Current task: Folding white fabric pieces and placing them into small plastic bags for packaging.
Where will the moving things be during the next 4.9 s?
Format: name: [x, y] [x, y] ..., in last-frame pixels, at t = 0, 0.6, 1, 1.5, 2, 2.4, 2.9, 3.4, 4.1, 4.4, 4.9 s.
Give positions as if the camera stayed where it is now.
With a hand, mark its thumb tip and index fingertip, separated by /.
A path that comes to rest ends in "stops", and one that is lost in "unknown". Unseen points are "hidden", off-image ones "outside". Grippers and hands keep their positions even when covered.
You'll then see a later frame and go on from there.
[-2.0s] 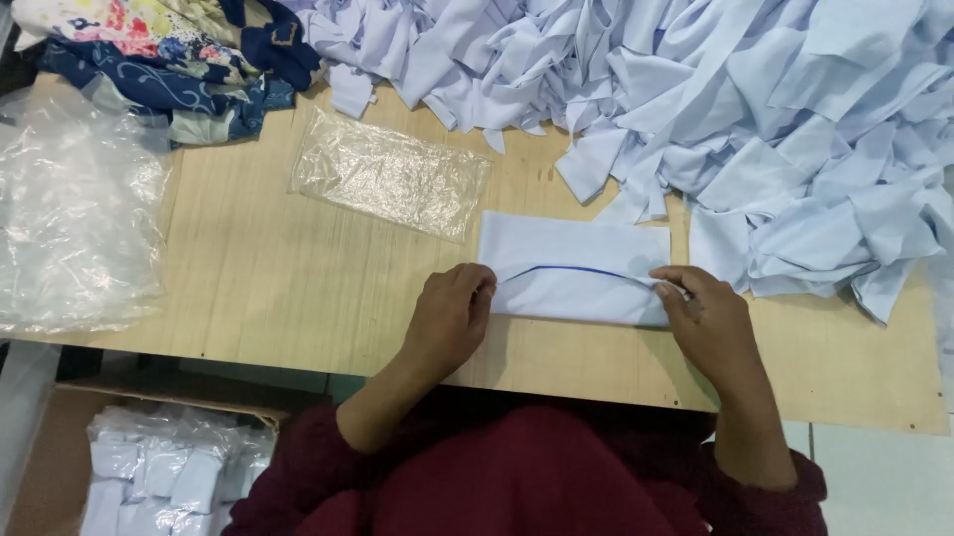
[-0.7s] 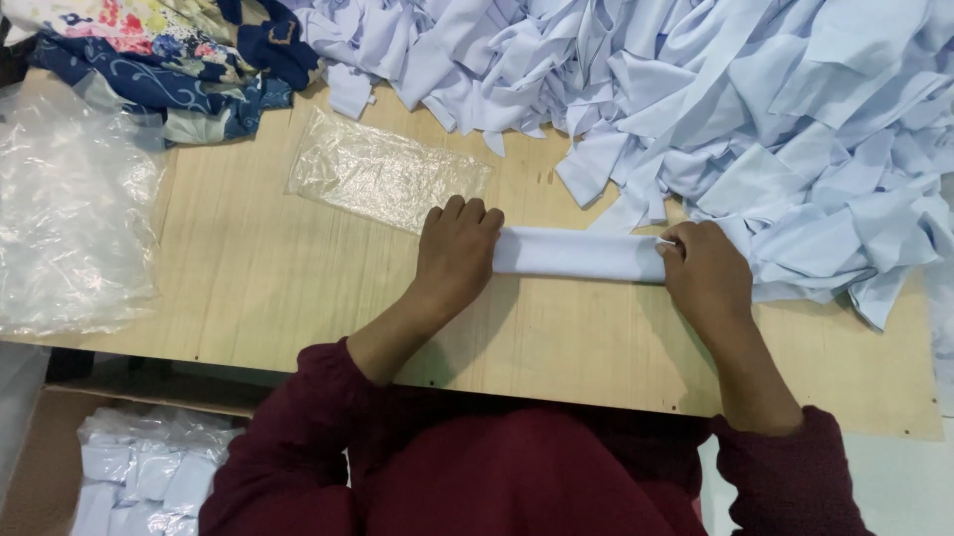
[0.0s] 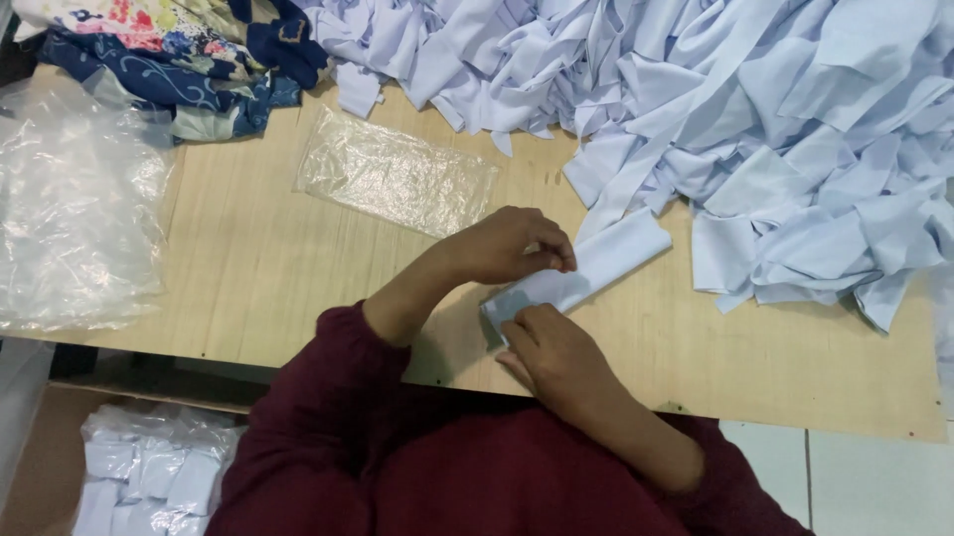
white fabric piece: [578, 277] [620, 246] [627, 247] [622, 257] [609, 235] [567, 189] [572, 207] [572, 184] [559, 174] [564, 185] [566, 187]
left hand: [561, 265]/[564, 269] [615, 228]/[592, 242] [611, 245]/[607, 229] [601, 258]/[596, 242] [616, 256]/[611, 163] [570, 172]/[572, 158] [561, 190]/[573, 187] [562, 190]/[564, 162] [562, 170]/[553, 149] [562, 184]/[566, 158] [485, 155]/[484, 148]
right hand: [501, 349]/[509, 331] [663, 238]/[661, 222] [655, 236]/[664, 238] [648, 241]/[655, 233] [630, 226]/[635, 210] [590, 176]/[595, 168] [580, 193]/[583, 179] [608, 184]/[590, 154] [593, 188]/[573, 171] [574, 180]/[577, 157] [578, 182]/[585, 163]

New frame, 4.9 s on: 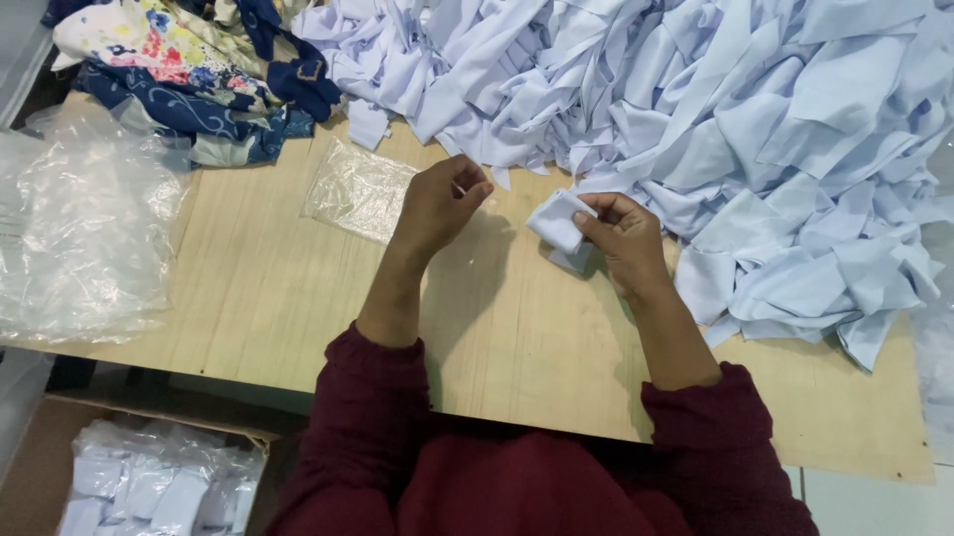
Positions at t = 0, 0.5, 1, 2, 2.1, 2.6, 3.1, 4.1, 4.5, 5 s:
white fabric piece: [562, 222] [586, 206] [591, 202] [568, 239] [565, 241] [581, 221] [564, 258] [556, 278] stops
small clear plastic bag: [391, 199] [443, 245] [445, 252] [463, 253] [462, 252] [442, 232] [414, 222] stops
left hand: [486, 189]/[485, 183] [505, 209]/[510, 209] [529, 225]/[515, 225] [560, 254]/[552, 243] [553, 265]/[546, 232] [533, 265]/[519, 227] [543, 258]/[537, 249] [531, 314]/[521, 314] [535, 307]/[521, 310] [543, 302]/[529, 271]
right hand: [573, 218]/[580, 200] [599, 202]/[608, 188] [604, 199]/[613, 182] [579, 237]/[583, 224] [576, 235]/[579, 222] [594, 219]/[594, 202] [573, 293]/[576, 263] [568, 311]/[578, 322] [567, 295]/[577, 311] [563, 265]/[561, 245]

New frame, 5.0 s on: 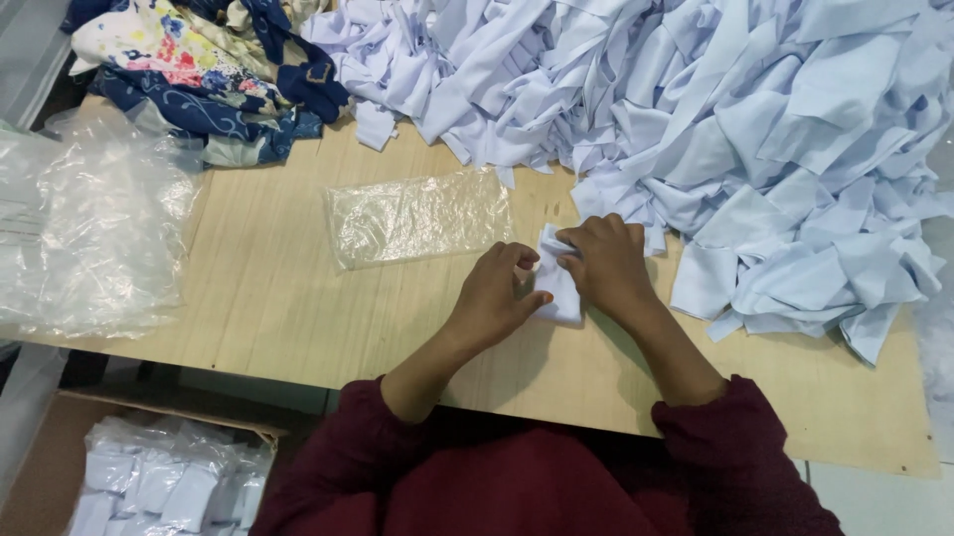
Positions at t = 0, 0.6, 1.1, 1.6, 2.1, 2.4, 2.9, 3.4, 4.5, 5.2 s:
white fabric piece: [558, 275] [553, 325] [556, 307] [555, 310] [557, 301] [558, 296] [556, 289] [555, 276] [548, 225] [577, 202]
left hand: [548, 294]/[533, 264] [522, 354]/[536, 341] [540, 358]/[534, 344] [544, 359]/[537, 350] [539, 357]/[536, 341] [547, 323]/[538, 312] [535, 341]/[539, 319] [532, 269]/[519, 275] [557, 225]/[560, 220] [516, 199]/[489, 205]
right hand: [566, 260]/[564, 240] [558, 402]/[549, 406] [554, 366]/[547, 332] [563, 365]/[565, 352] [563, 353]/[565, 344] [569, 332]/[577, 310] [563, 336]/[561, 325] [551, 314]/[553, 297] [553, 218]/[558, 207] [585, 202]/[593, 182]

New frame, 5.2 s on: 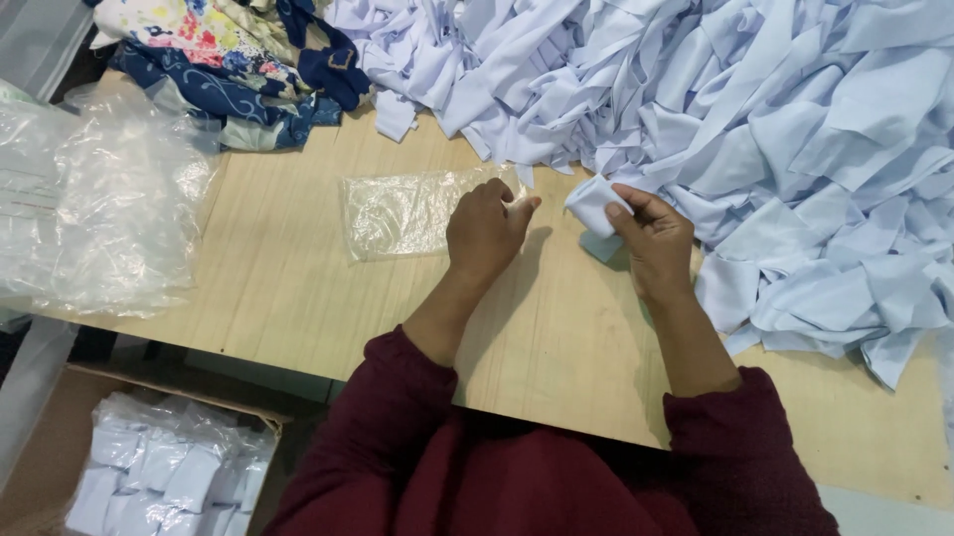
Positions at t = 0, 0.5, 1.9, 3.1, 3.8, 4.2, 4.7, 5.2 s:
white fabric piece: [598, 207] [591, 220] [562, 209] [519, 194] [507, 188] [531, 188] [528, 189] [509, 176]
small clear plastic bag: [432, 213] [480, 221] [477, 231] [450, 214] [453, 203] [473, 178] [480, 177] [482, 175]
left hand: [535, 200]/[507, 204] [557, 232]/[554, 234] [605, 290]/[576, 231] [551, 254]/[527, 200] [558, 255]/[537, 196] [540, 252]/[542, 200] [529, 241]/[541, 200] [537, 245]/[552, 206]
right hand: [607, 208]/[616, 187] [600, 219]/[608, 201] [579, 221]/[584, 204] [558, 206]/[542, 201] [553, 212]/[529, 209] [553, 211]/[554, 212] [550, 210]/[556, 218] [559, 225]/[552, 216]

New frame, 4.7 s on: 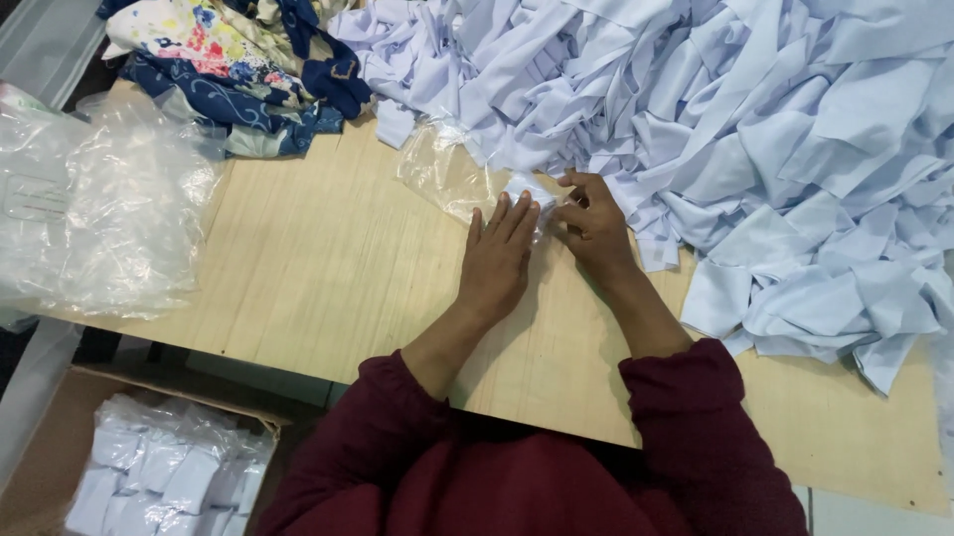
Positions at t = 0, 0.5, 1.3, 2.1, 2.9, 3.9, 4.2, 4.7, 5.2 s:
white fabric piece: [525, 197] [506, 183] [511, 182] [501, 208] [483, 208] [475, 200] [458, 190] stops
small clear plastic bag: [477, 185] [479, 182] [507, 192] [502, 220] [501, 227] [517, 224] [520, 218] [515, 213] [509, 219]
left hand: [526, 247]/[537, 207] [533, 251]/[548, 213] [511, 238]/[515, 236] [531, 260]/[530, 260] [533, 261]/[527, 258] [500, 245]/[503, 223] [491, 237]/[486, 211] [501, 238]/[493, 211] [853, 258]/[858, 260]
right hand: [546, 217]/[551, 224] [555, 231]/[549, 223] [588, 232]/[573, 228] [547, 241]/[545, 204] [537, 255]/[537, 210] [574, 225]/[569, 218] [637, 224]/[619, 216] [581, 226]/[593, 213] outside

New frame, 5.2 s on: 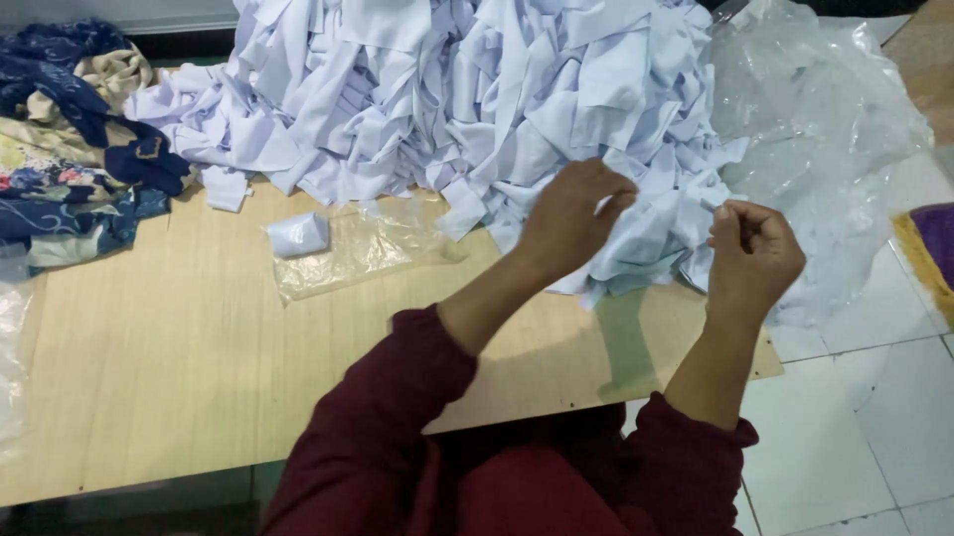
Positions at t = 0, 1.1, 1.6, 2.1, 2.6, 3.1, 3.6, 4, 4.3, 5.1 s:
white fabric piece: hidden [495, 240] [389, 345] [440, 333] [406, 340] [412, 343] [416, 342] [393, 340] stops
left hand: [629, 196]/[635, 196] [432, 167]/[418, 167] [259, 314]/[267, 299] [398, 379]/[381, 338] [378, 356]/[377, 352] [379, 358]/[368, 345] [379, 376]/[377, 355] [391, 368]/[386, 361] [378, 369]/[377, 364] [374, 358]/[376, 349]
right hand: [726, 211]/[724, 207] [576, 246]/[587, 253] [516, 292]/[521, 286] [594, 310]/[601, 291] [455, 346]/[453, 333] [495, 341]/[504, 331] [491, 346]/[507, 345] [424, 363]/[434, 358] [463, 352]/[472, 351] [442, 364]/[457, 366]

